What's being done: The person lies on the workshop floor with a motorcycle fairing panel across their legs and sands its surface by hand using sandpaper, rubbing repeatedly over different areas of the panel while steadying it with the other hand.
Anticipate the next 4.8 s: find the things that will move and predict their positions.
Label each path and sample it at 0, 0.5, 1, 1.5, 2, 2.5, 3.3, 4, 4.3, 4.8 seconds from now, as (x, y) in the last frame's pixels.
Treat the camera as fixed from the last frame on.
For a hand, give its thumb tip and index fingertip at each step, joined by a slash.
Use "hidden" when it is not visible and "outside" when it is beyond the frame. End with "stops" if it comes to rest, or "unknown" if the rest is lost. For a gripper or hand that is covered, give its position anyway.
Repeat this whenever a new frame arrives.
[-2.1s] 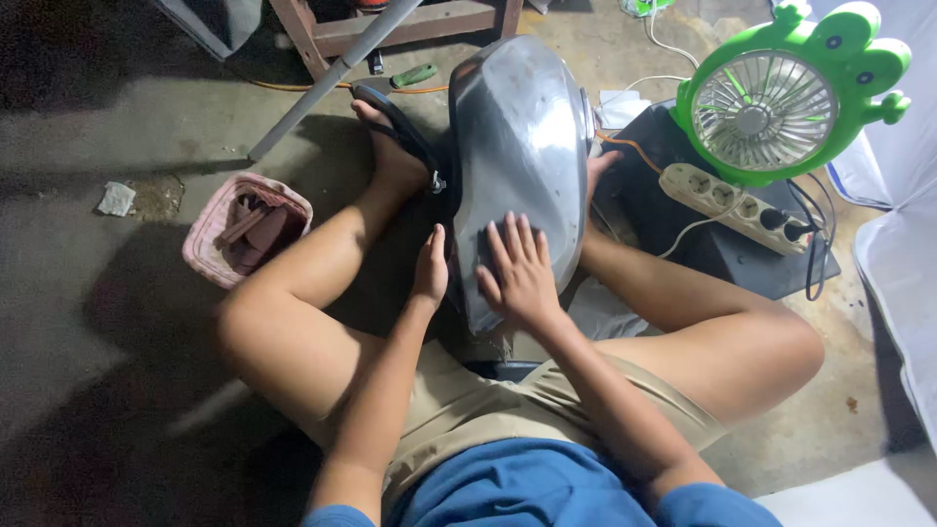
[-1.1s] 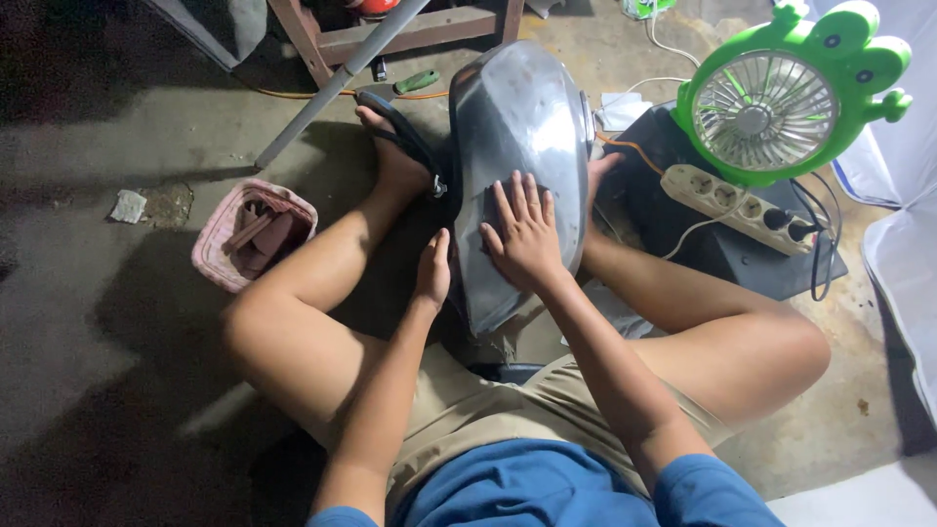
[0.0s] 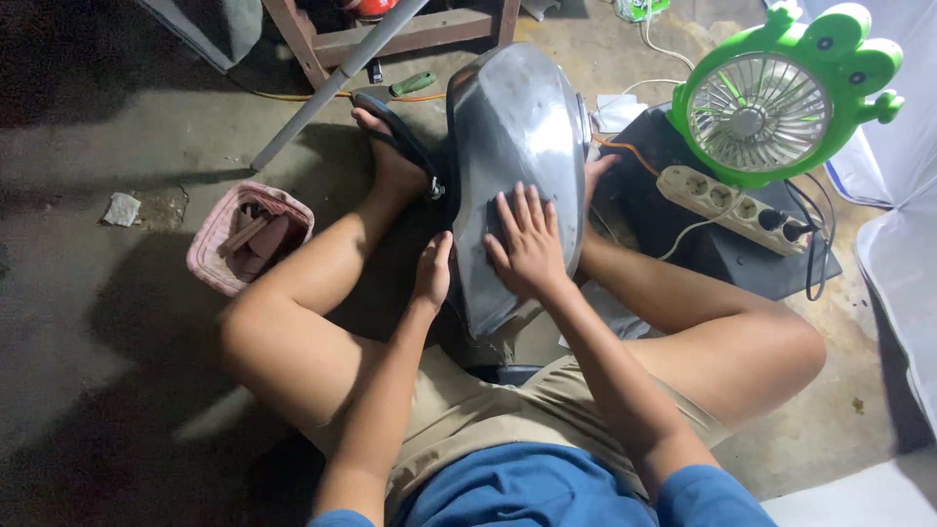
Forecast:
dark sandpaper piece: (520, 220) (516, 249) (510, 252) (505, 227) (506, 204) (517, 222) (514, 211) (505, 222) (511, 249) (499, 251)
right hand: (485, 242)/(499, 195) (484, 275)/(495, 226) (478, 278)/(488, 229) (467, 248)/(479, 198) (468, 222)/(482, 176) (478, 242)/(489, 193) (477, 232)/(493, 185) (465, 241)/(481, 193) (480, 276)/(489, 226) (468, 280)/(476, 229)

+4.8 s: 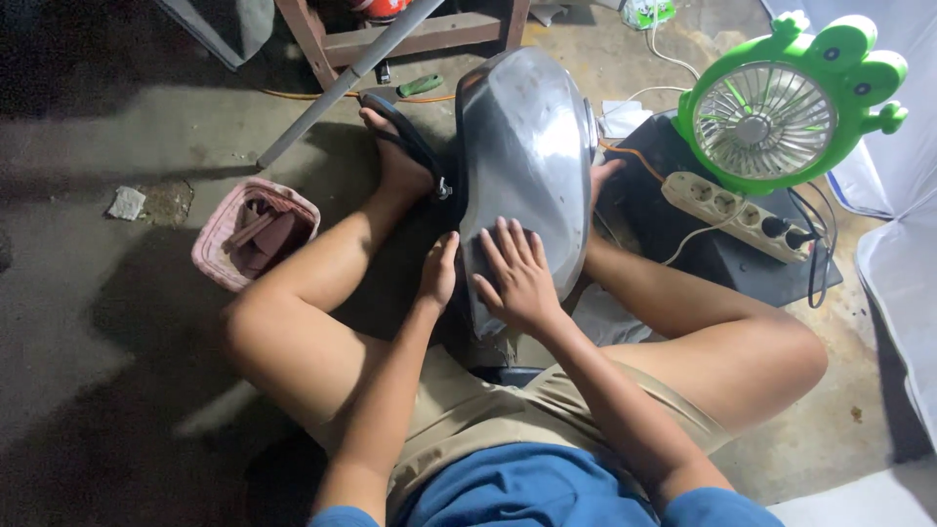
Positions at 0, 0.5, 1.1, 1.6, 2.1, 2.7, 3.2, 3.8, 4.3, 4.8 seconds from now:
dark sandpaper piece: (505, 253) (521, 224) (527, 227) (539, 217) (543, 217) (546, 216) (532, 240) (522, 230) (514, 253) (516, 255)
right hand: (474, 280)/(483, 231) (480, 244)/(495, 197) (489, 248)/(505, 202) (499, 235)/(518, 189) (505, 234)/(523, 188) (506, 234)/(527, 186) (495, 260)/(512, 213) (484, 250)/(500, 202) (483, 274)/(492, 228) (480, 277)/(492, 230)

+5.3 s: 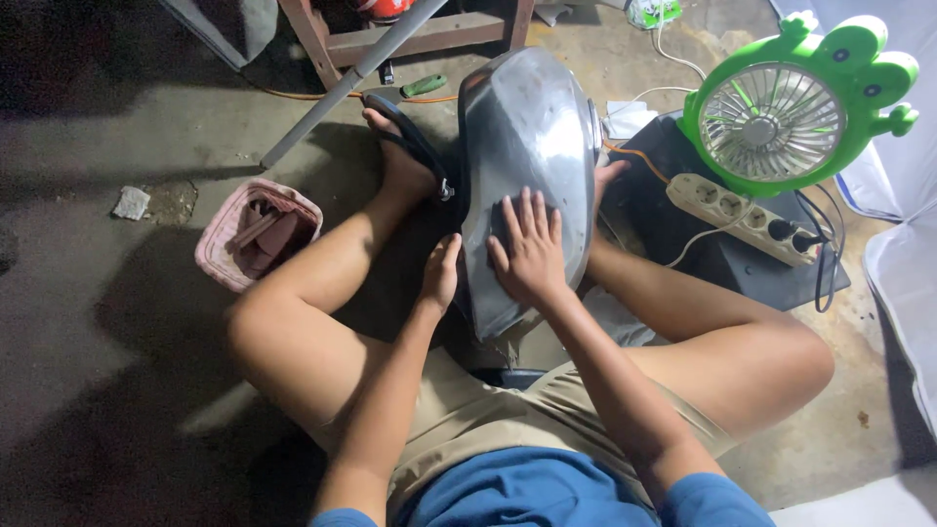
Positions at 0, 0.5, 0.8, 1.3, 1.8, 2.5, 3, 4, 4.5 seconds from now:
dark sandpaper piece: (524, 224) (530, 212) (523, 254) (541, 211) (544, 221) (527, 258) (513, 261) (473, 218) (485, 241)
silver metal motorcycle panel (tank shaped): (527, 189) (527, 188) (527, 189) (526, 191) (527, 188) (524, 187) (532, 192) (530, 204) (533, 207)
left hand: (460, 233)/(461, 231) (458, 235)/(463, 234) (460, 233)/(461, 233) (460, 234)/(461, 233) (459, 232)/(463, 232) (455, 231)/(456, 229) (530, 297)/(530, 268) (520, 254)/(494, 211) (532, 287)/(509, 234)
right hand: (488, 242)/(505, 198) (493, 230)/(511, 185) (490, 278)/(503, 229) (501, 227)/(521, 179) (506, 239)/(526, 192) (492, 279)/(508, 231) (488, 294)/(502, 242) (526, 291)/(559, 229) (556, 251)/(568, 227)

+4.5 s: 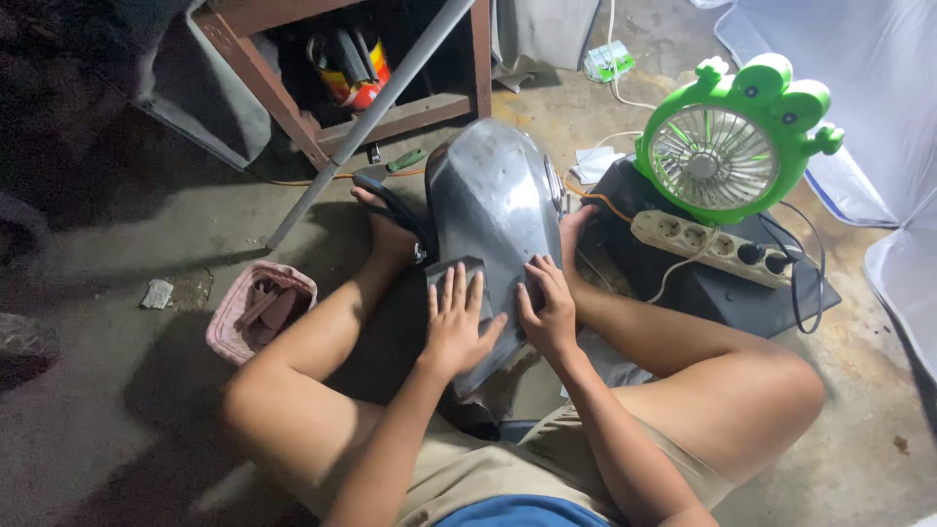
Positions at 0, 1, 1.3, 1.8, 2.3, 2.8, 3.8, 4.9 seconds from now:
dark sandpaper piece: (455, 284) (451, 267) (449, 266) (471, 289) (454, 273) (448, 250) (458, 274) (466, 270)
silver metal motorcycle panel (tank shaped): (493, 249) (493, 252) (495, 251) (499, 240) (488, 248) (486, 250) (467, 234) (467, 240)
left hand: (503, 322)/(478, 276) (500, 303)/(469, 259) (504, 296)/(470, 257) (515, 338)/(497, 279) (505, 295)/(476, 254) (498, 262)/(468, 227) (508, 304)/(485, 251) (515, 298)/(492, 255)
right hand: (517, 286)/(525, 263) (519, 292)/(521, 273) (518, 287)/(523, 272) (521, 282)/(526, 267) (520, 290)/(514, 271) (523, 285)/(515, 272) (564, 243)/(546, 242) (558, 248)/(543, 250)

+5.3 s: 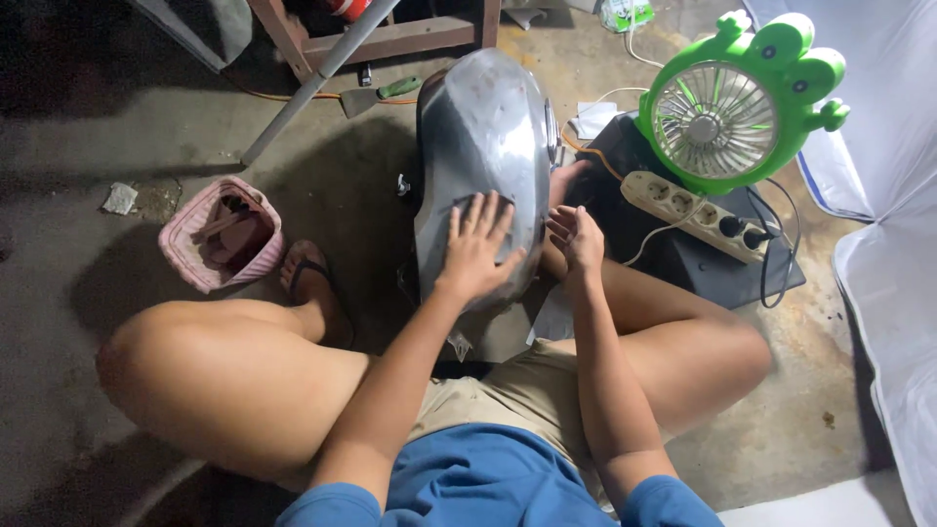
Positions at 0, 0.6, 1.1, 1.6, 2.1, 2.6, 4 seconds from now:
dark sandpaper piece: (480, 218) (496, 232) (506, 241) (505, 240) (500, 233) (487, 222) (480, 215)
left hand: (522, 254)/(510, 207) (539, 278)/(530, 226) (548, 289)/(540, 236) (547, 286)/(539, 235) (543, 275)/(532, 226) (530, 258)/(517, 208) (523, 247)/(511, 199)

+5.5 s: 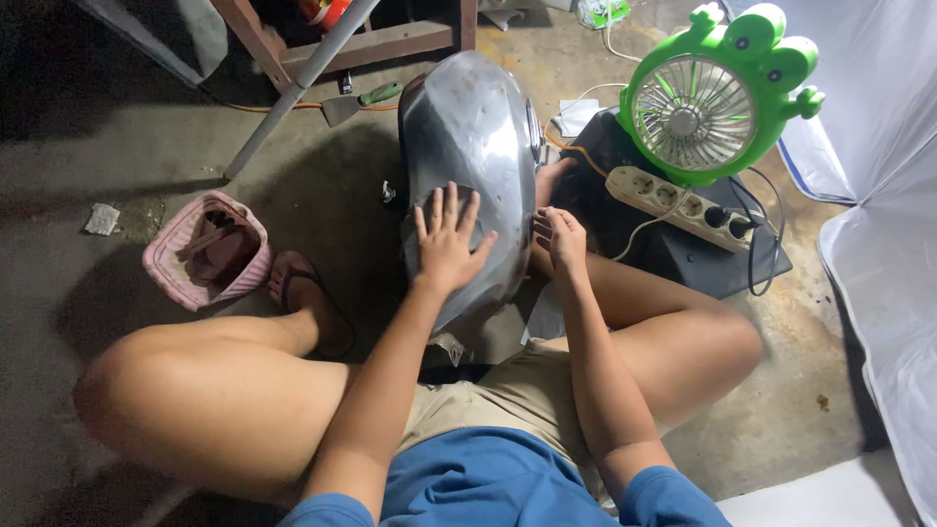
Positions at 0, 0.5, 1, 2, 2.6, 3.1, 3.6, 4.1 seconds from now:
left hand: (491, 237)/(475, 195) (488, 236)/(470, 194) (497, 241)/(475, 193) (493, 237)/(475, 192) (504, 243)/(481, 195) (510, 251)/(490, 201) (510, 251)/(490, 202) (501, 244)/(484, 196)

